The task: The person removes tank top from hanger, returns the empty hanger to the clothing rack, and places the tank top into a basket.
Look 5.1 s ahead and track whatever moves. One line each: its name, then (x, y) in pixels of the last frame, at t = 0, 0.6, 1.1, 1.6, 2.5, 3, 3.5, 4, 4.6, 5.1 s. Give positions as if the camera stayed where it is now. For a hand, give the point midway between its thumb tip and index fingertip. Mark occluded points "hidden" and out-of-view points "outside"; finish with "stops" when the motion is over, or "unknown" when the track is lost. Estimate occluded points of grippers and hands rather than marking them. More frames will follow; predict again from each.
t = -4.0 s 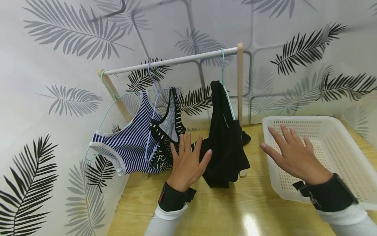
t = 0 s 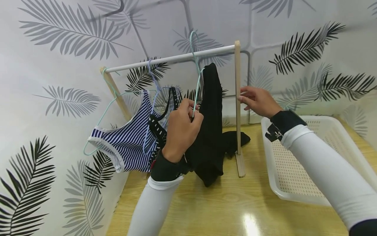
black tank top: (209, 136) (204, 141) (195, 139) (205, 143) (215, 150) (221, 152) (220, 154) (220, 154) (221, 154) (224, 156)
mint green wire hanger: (199, 88) (198, 102) (185, 107) (195, 120) (213, 130) (220, 132) (219, 139) (219, 143) (219, 141) (214, 139)
left hand: (197, 110) (177, 124) (156, 130) (158, 134) (174, 134) (182, 137) (182, 143) (183, 146) (184, 144) (178, 144)
right hand: (236, 97) (235, 98) (235, 98) (236, 97) (249, 92) (266, 108) (263, 135) (266, 137) (268, 136) (278, 134)

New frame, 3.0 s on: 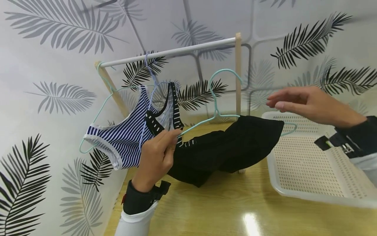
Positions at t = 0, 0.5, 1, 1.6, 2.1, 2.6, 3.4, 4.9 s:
black tank top: (221, 151) (220, 153) (220, 153) (222, 153) (224, 155) (224, 155) (227, 158) (224, 155)
mint green wire hanger: (220, 129) (219, 137) (219, 141) (219, 139) (213, 136) (209, 139) (216, 140) (206, 139)
left hand: (181, 135) (181, 141) (181, 144) (183, 142) (176, 143) (171, 146) (180, 143) (172, 142)
right hand: (268, 104) (265, 133) (267, 135) (270, 133) (280, 132) (286, 133) (268, 136) (274, 133)

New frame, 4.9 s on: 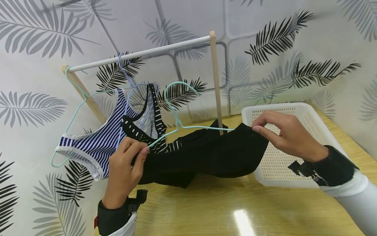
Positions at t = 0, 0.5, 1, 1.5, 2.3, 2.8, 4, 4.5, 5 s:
black tank top: (204, 154) (204, 153) (204, 152) (203, 150) (202, 153) (201, 157) (198, 159) (193, 172) (195, 173)
mint green wire hanger: (187, 140) (184, 140) (182, 139) (179, 136) (182, 128) (187, 132) (187, 129) (188, 132) (197, 140)
left hand: (152, 146) (148, 147) (146, 148) (143, 146) (148, 143) (153, 149) (160, 146) (159, 147) (166, 150)
right hand: (250, 129) (254, 126) (258, 124) (260, 123) (254, 124) (245, 128) (222, 135) (244, 113) (242, 113)

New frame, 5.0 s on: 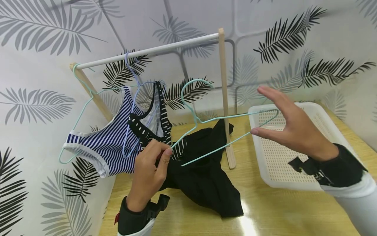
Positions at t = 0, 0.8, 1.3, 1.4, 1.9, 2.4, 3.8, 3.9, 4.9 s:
mint green wire hanger: (204, 139) (213, 143) (220, 141) (222, 139) (233, 137) (246, 134) (261, 134) stops
left hand: (173, 149) (180, 152) (182, 148) (182, 149) (176, 151) (174, 151) (178, 156) (182, 155) (178, 144)
right hand: (251, 113) (249, 127) (256, 123) (259, 123) (271, 122) (283, 121) (297, 123) (297, 123) (292, 125)

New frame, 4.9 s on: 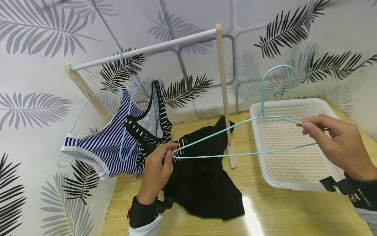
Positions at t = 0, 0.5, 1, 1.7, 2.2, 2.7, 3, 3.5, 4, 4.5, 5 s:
mint green wire hanger: (259, 134) (247, 142) (236, 148) (226, 152) (199, 143) (181, 139) (170, 135) (159, 130) (159, 118) (170, 97) (185, 90)
left hand: (177, 145) (182, 151) (183, 162) (170, 166) (149, 167) (128, 167) (118, 166) (109, 163) (112, 148) (129, 123) (146, 109)
right hand: (295, 124) (283, 130) (273, 135) (264, 136) (263, 112) (240, 99) (230, 97) (223, 96) stops

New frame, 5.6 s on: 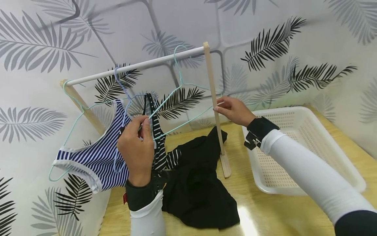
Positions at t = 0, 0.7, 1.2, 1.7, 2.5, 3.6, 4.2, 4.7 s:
mint green wire hanger: (183, 104) (185, 104) (189, 104) (191, 99) stops
left hand: (152, 118) (155, 121) (159, 124) (159, 127) (202, 164) (212, 174) (213, 182) (213, 186)

